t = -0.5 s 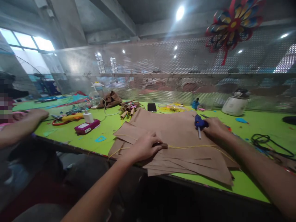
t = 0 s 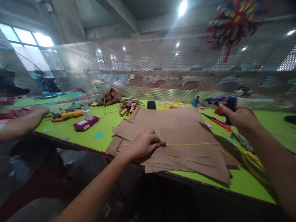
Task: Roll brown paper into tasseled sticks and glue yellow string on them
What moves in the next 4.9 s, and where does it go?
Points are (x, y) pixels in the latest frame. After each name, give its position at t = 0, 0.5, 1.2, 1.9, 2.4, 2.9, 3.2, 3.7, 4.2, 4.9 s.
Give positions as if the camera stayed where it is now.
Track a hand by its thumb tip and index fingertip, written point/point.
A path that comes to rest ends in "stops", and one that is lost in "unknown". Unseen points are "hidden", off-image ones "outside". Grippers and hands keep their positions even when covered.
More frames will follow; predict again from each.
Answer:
blue hot glue gun: (225, 102) (193, 126) (182, 132) (181, 131) (181, 131) (181, 131) (182, 131) stops
right hand: (219, 106)/(218, 110) (197, 130)/(196, 136) (185, 135)/(189, 144) (185, 134)/(190, 144) (184, 135)/(189, 143) (184, 134)/(190, 144) (186, 134)/(194, 144) stops

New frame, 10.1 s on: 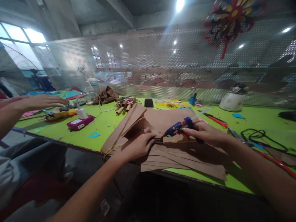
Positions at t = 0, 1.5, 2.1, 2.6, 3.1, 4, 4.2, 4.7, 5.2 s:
left hand: (155, 141)/(159, 140) (155, 139)/(155, 139) (156, 140)/(156, 140) (156, 139)/(156, 141) (156, 139)/(156, 141) (155, 142)/(154, 140) (155, 143)/(153, 139) (155, 137)/(153, 140) (155, 134)/(153, 141)
right hand: (183, 130)/(188, 140) (182, 131)/(195, 140) (182, 130)/(193, 139) (182, 130)/(190, 140) (180, 130)/(188, 139) (186, 124)/(187, 132) (186, 125)/(186, 132) (187, 123)/(186, 129) (186, 127)/(185, 134)

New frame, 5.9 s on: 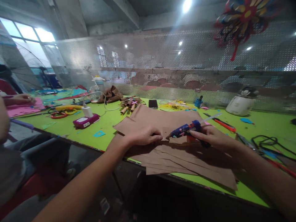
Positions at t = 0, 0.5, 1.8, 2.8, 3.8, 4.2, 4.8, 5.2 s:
right hand: (190, 133)/(190, 142) (189, 133)/(192, 143) (189, 134)/(196, 143) stops

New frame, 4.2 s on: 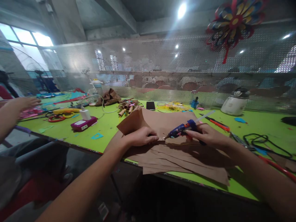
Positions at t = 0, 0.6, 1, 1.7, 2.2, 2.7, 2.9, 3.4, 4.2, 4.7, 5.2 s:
blue hot glue gun: (183, 129) (182, 129) (183, 128) (185, 129) (187, 125) (187, 126) (186, 127) (187, 127) (185, 126) (182, 129) (181, 129)
folded brown paper stick with yellow string: (160, 142) (160, 141) (159, 141) (160, 141) (160, 138) (160, 137) (159, 136) (158, 135) (159, 135) (159, 139) (160, 140)
right hand: (185, 132)/(189, 141) (184, 133)/(189, 142) (185, 132)/(189, 141) (188, 132)/(190, 142) (190, 126)/(187, 132) (191, 128)/(187, 133) (190, 129)/(188, 133) (190, 129)/(187, 134) (188, 129)/(187, 137) (184, 132)/(185, 140) (183, 133)/(186, 141)

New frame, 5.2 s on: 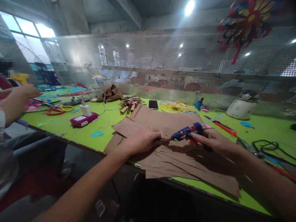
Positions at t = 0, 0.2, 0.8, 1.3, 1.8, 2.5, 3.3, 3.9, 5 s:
right hand: (191, 135)/(192, 145) (190, 135)/(194, 145) (190, 135)/(199, 145) (190, 135)/(195, 146) (191, 135)/(197, 145) (193, 134)/(199, 145) (191, 134)/(193, 144) stops

